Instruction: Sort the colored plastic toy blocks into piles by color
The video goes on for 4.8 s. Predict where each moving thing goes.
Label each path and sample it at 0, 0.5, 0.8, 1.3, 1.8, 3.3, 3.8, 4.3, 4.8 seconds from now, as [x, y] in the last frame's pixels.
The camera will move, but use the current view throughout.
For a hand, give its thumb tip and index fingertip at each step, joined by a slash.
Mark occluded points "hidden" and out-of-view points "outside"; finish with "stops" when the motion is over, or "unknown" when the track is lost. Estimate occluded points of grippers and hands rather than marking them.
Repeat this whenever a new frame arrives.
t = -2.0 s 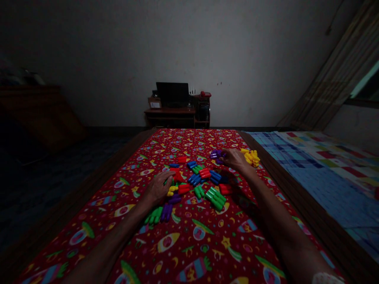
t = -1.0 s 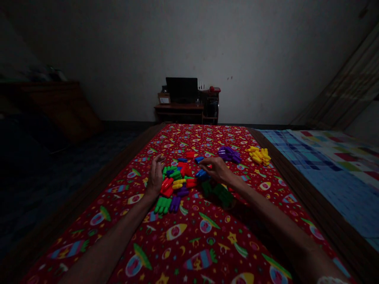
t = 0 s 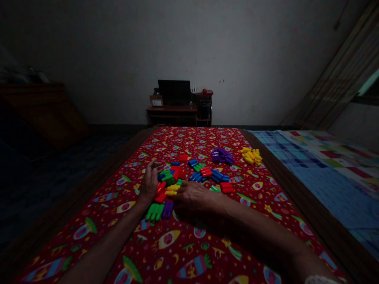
purple toy block: [196, 178] [215, 163] [225, 155] [228, 157] hidden hidden hidden hidden hidden
left hand: [155, 167]/[158, 160] [156, 168]/[158, 161] [157, 168]/[159, 161] [158, 169]/[160, 162] [158, 169]/[160, 161] [160, 170]/[164, 163] [148, 166]/[151, 159] [172, 172]/[177, 167] [191, 151]/[194, 154]
right hand: [177, 206]/[178, 203] [187, 198]/[183, 196] [221, 152]/[219, 147] [232, 150]/[228, 148] [181, 201]/[177, 200] unknown

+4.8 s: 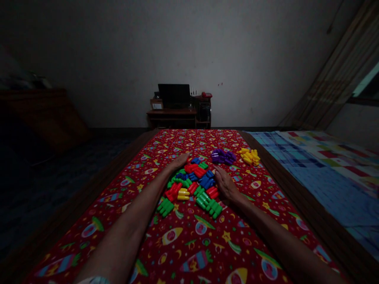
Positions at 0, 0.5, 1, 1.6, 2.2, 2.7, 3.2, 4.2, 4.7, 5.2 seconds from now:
yellow toy block: [184, 194] [184, 194] [223, 167] [248, 150] [249, 154] hidden hidden hidden hidden hidden
heap of mixed-color toy blocks: [194, 185] [192, 189] [191, 186] [191, 186] [191, 186] [191, 186] [186, 192] [207, 225] stops
red toy block: hidden hidden hidden hidden hidden hidden [191, 186] [259, 176] [265, 179] [265, 179]
red toy block: hidden hidden hidden hidden hidden hidden hidden [190, 198] [199, 200] [257, 176]
left hand: [192, 152]/[194, 155] [179, 164]/[186, 163] [163, 172]/[167, 169] [163, 172]/[167, 171] [163, 173]/[167, 171] [163, 172]/[168, 171] [177, 173]/[183, 171] [185, 193]/[189, 187] [195, 196]/[198, 179] [193, 196]/[197, 190]
right hand: [216, 172]/[211, 166] [209, 181]/[203, 176] [180, 204]/[178, 202] [245, 151]/[246, 146] [256, 150]/[253, 146] [226, 173]/[223, 167] [196, 182]/[194, 173] [254, 171]/[251, 163] [201, 201]/[193, 188] [254, 173]/[252, 170]

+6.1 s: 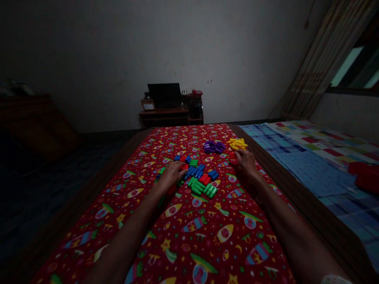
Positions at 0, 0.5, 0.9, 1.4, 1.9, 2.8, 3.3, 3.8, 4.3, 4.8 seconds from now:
red toy block: [185, 167] [196, 168] [240, 158] [244, 158] [244, 158] hidden hidden hidden hidden hidden
red toy block: hidden hidden [176, 166] [181, 169] [207, 166] [237, 161] hidden hidden hidden hidden
green toy block: hidden hidden hidden hidden hidden [181, 166] [223, 153] [221, 162] [219, 162] [217, 162]
red toy block: [183, 159] [183, 159] [183, 159] [183, 159] [183, 159] [183, 159] [183, 159] [183, 160] [193, 157] [244, 152]
left hand: [186, 170]/[187, 166] [194, 170]/[194, 162] [180, 166]/[179, 164] [177, 170]/[180, 168] [194, 169]/[195, 168] [185, 168]/[184, 159] [186, 166]/[188, 164] [182, 165]/[183, 158] [189, 158]/[191, 158] [182, 172]/[183, 168]
right hand: [235, 153]/[232, 153] [211, 160]/[208, 162] [238, 151]/[238, 152] [247, 151]/[249, 154] [209, 165]/[209, 168] [236, 148]/[230, 150] [226, 153]/[222, 153] [225, 160]/[222, 164] [208, 161]/[204, 161] [243, 153]/[244, 152]

